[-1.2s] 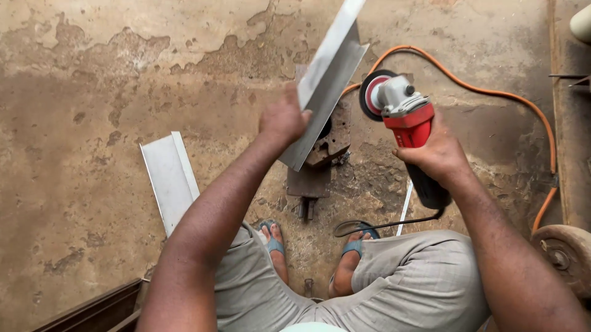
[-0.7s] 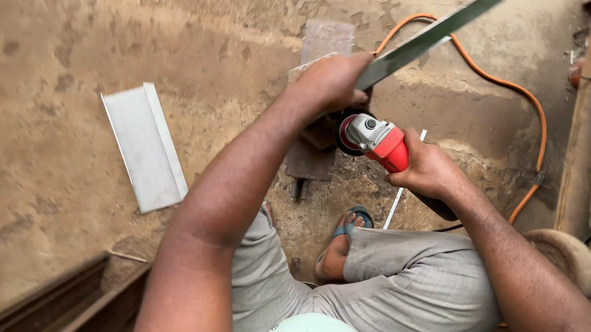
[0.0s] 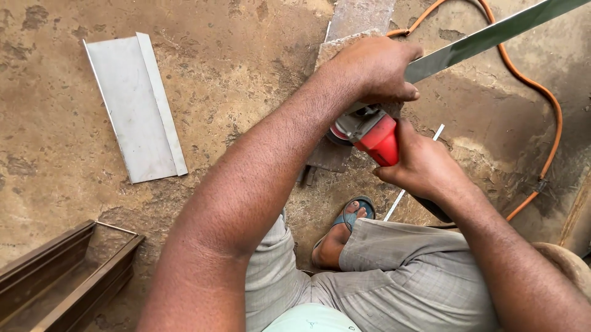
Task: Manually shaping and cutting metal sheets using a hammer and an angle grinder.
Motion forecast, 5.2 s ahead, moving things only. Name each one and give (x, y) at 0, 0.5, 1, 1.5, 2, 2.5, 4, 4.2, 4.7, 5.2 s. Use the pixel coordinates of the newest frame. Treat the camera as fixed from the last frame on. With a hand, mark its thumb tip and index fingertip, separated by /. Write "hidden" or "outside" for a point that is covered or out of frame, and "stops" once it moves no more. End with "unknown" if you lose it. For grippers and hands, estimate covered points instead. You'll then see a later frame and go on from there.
long bent metal sheet channel: (466, 48) (455, 46) (451, 53) (446, 56) (431, 70) (409, 85) (417, 74) (419, 74) (429, 75) (431, 73)
red angle grinder: (380, 141) (375, 139) (375, 142) (378, 137) (388, 138) (388, 145) (373, 148) (355, 154) (356, 153) (361, 148)
left hand: (403, 94)/(413, 59) (405, 91)/(406, 65) (402, 96)/(397, 71) (389, 99)/(386, 72) (384, 106)/(381, 76) (370, 121)/(367, 89) (371, 102)/(359, 78) (366, 106)/(360, 79) (376, 104)/(368, 78) (378, 101)/(369, 75)
right hand: (382, 173)/(400, 132) (382, 171)/(401, 131) (382, 174)/(402, 137) (386, 167)/(400, 134) (392, 170)/(408, 139) (388, 178)/(404, 146) (379, 179)/(393, 144) (367, 182)/(378, 150) (359, 183)/(376, 147) (366, 181)/(382, 144)

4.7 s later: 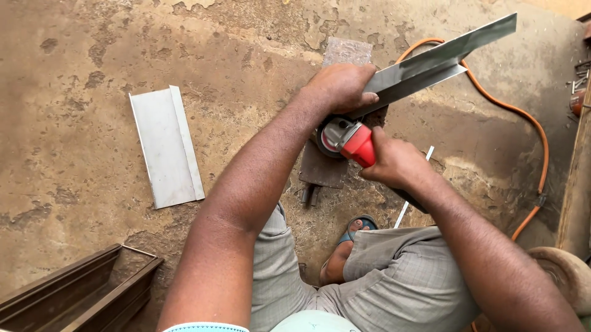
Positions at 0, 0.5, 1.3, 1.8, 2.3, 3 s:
long bent metal sheet channel: (417, 72) (419, 71) (406, 79) stops
red angle grinder: (360, 147) (365, 142) (378, 139) (369, 143) (360, 142) (378, 134)
left hand: (374, 101)/(366, 81) (376, 98)/(367, 78) (373, 100)/(364, 77) (371, 103)/(362, 81) (367, 101)/(358, 80) (361, 101)/(353, 78)
right hand: (365, 173)/(378, 141) (371, 171)/(384, 138) (381, 168)/(394, 136) (380, 171)/(388, 140) (373, 169)/(381, 137) (389, 162)/(396, 133)

